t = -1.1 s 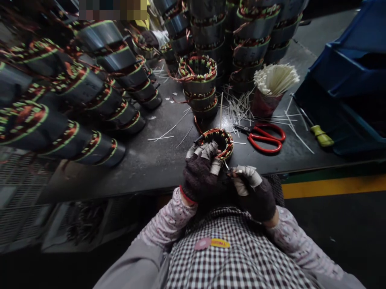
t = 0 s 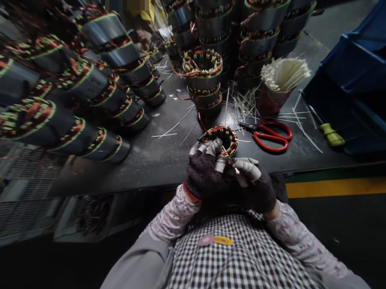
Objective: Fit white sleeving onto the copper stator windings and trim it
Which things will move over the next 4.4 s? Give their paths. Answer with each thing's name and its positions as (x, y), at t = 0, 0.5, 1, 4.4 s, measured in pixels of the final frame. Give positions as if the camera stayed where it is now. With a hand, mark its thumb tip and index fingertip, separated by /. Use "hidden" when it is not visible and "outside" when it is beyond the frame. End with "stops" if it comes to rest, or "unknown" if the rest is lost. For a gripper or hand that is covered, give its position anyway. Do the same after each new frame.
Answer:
left hand: (222, 154)/(221, 142) (223, 151)/(225, 149) (224, 153)/(226, 151) (229, 163)/(224, 146)
right hand: (236, 169)/(229, 165) (234, 159)/(236, 157) (232, 158)/(230, 156) unknown

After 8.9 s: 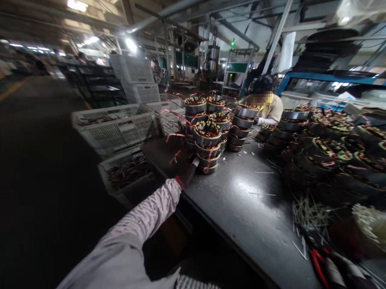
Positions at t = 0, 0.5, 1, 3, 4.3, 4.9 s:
copper-wound stator ring: hidden (212, 133) (237, 171) hidden (272, 225) (276, 227)
red-handled scissors: hidden (307, 246) (315, 251) (329, 262) stops
white sleeve: hidden hidden hidden (291, 275) (282, 248) (308, 268)

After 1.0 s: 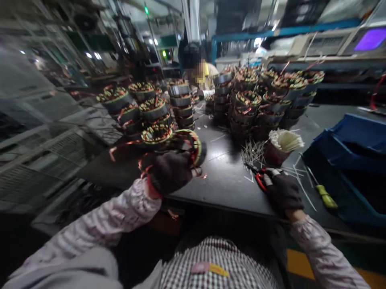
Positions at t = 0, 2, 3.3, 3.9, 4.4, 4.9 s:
copper-wound stator ring: (185, 149) hidden (226, 176) (229, 176) (232, 176) (233, 177)
red-handled scissors: (259, 176) (267, 177) stops
white sleeve: hidden (242, 201) (233, 188) (252, 189) (250, 178) (251, 178)
right hand: (265, 173)/(265, 171) (253, 224)/(253, 219) (238, 191)/(237, 191) (284, 152)/(286, 152) (306, 176)/(297, 171) unknown

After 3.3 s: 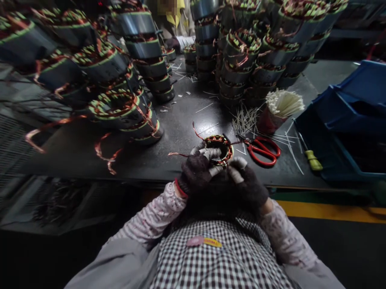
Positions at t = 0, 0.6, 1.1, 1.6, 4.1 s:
copper-wound stator ring: (217, 152) (220, 152) (223, 151) (225, 153) (226, 151)
white sleeve: (226, 165) (245, 164) (243, 152) (244, 152) hidden
left hand: (224, 164)/(224, 157) (220, 166)/(224, 163) (226, 166)/(229, 163) (226, 158)/(225, 154) (219, 161)/(224, 147)
right hand: (232, 169)/(230, 168) (283, 120)/(285, 120) (306, 145)/(295, 141) unknown

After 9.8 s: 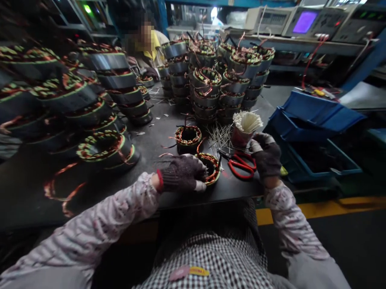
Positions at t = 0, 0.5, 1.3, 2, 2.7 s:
white sleeve: hidden (247, 145) (228, 166) (207, 189) (206, 184)
right hand: (250, 141)/(251, 137) (260, 158)/(260, 156) unknown

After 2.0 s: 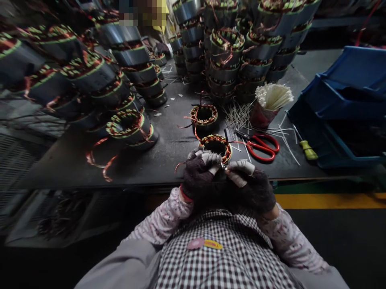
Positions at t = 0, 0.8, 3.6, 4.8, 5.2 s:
copper-wound stator ring: (215, 151) (213, 149) (207, 147) (214, 152) (216, 151)
left hand: (219, 161)/(220, 164) (219, 163)/(221, 156) (243, 206)/(249, 200) (216, 166)/(222, 162) (217, 161)/(221, 152)
right hand: (227, 172)/(226, 169) (230, 173)/(224, 172) (273, 171)/(273, 165) (271, 104)/(269, 106) unknown

